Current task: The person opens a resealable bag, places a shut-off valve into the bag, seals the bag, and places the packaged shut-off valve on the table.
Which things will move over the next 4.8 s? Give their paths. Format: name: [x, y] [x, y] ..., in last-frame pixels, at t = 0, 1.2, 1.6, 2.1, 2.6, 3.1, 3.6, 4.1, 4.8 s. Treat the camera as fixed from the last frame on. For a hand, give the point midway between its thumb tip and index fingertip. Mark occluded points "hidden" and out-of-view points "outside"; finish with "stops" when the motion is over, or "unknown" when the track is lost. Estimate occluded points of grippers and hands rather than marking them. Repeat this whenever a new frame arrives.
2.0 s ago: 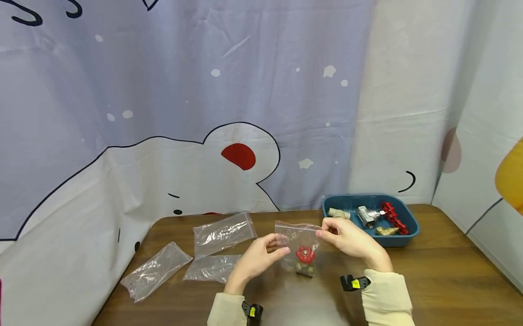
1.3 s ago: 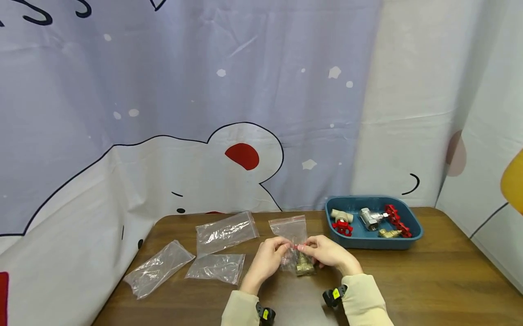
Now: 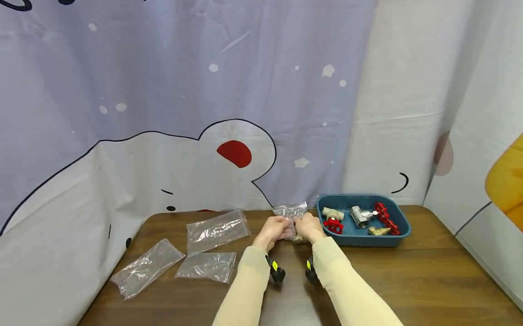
clear resealable plastic bag: [208, 266] [208, 266] [208, 266] [208, 266] [210, 268] [218, 267] [240, 262] [255, 258] [269, 249]
left hand: [290, 222] [276, 222] [257, 234] [229, 252] [227, 257] [235, 255] [248, 246] [259, 239] [265, 224]
right hand: [299, 220] [300, 221] [294, 221] [275, 234] [260, 246] [256, 250] [261, 249] [268, 246] [280, 237]

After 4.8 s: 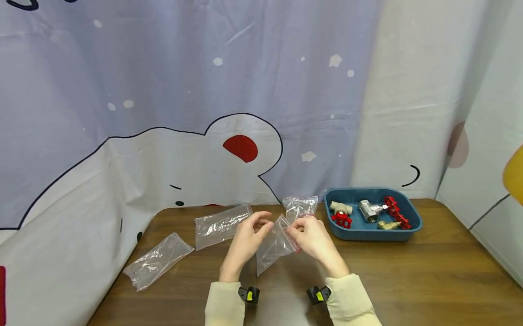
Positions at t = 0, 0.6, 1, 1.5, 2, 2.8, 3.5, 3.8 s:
clear resealable plastic bag: [275, 244] [283, 239] [287, 237] [292, 242] [293, 239] [290, 249] [289, 248] [288, 246]
left hand: [272, 219] [280, 229] [280, 233] [276, 242] [278, 235] [280, 243] stops
right hand: [287, 232] [290, 228] [296, 225] [301, 226] [298, 227] [294, 233] [296, 228] [299, 222]

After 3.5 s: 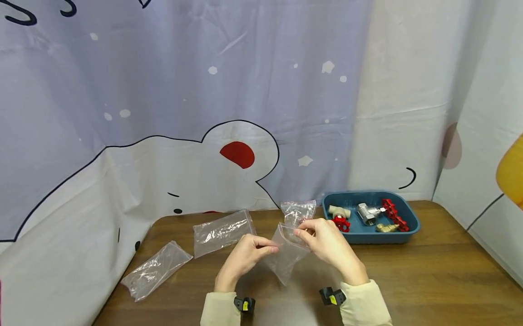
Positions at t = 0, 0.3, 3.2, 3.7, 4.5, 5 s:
brass valve with red handwheel: [393, 227] [393, 227] [393, 227] [388, 223] [384, 218] [372, 211]

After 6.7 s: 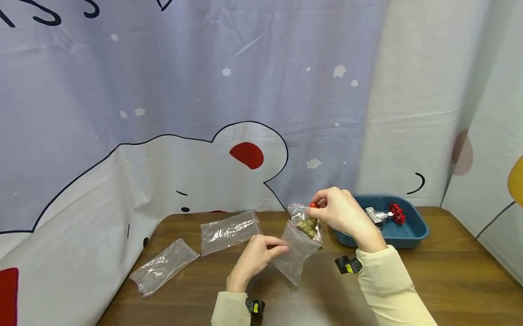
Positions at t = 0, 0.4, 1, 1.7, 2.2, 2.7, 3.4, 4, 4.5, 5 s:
clear resealable plastic bag: [295, 253] [296, 252] [294, 255] [295, 262] [294, 254] [295, 260] [302, 258] [308, 263] [310, 268] [310, 262]
brass valve with red handwheel: [310, 221] [305, 227] [299, 233] [298, 242] [298, 242] [298, 245] [303, 249] [306, 258] [308, 264] [307, 269]
left hand: [288, 246] [289, 246] [291, 245] [297, 240] [295, 234] [295, 236] [300, 236] [304, 242] [293, 254] [292, 246]
right hand: [307, 209] [299, 217] [292, 225] [290, 231] [298, 224] [309, 230] [312, 241] [309, 241] [312, 244] [319, 241]

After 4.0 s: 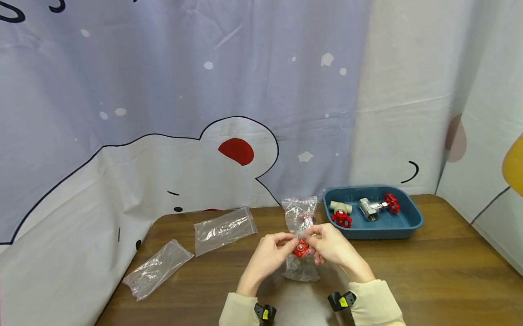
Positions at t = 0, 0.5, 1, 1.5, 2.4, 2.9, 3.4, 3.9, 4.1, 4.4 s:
brass valve with red handwheel: [300, 254] [302, 261] [301, 266] stops
left hand: [298, 239] [287, 251] [284, 244] [282, 244] [292, 250] [288, 246] [287, 243] stops
right hand: [303, 238] [305, 240] [312, 237] [312, 239] [314, 235] [301, 240] [293, 243] stops

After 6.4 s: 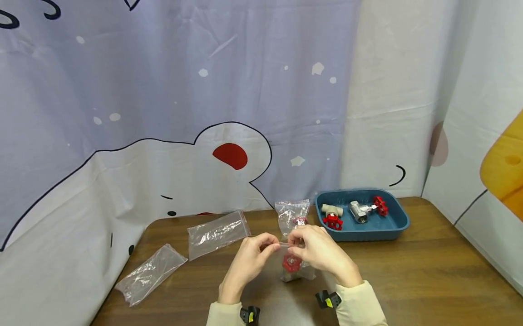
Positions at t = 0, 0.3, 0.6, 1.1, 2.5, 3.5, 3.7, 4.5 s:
right hand: [289, 247] [292, 247] [292, 248] [296, 248] [298, 248] [303, 249] stops

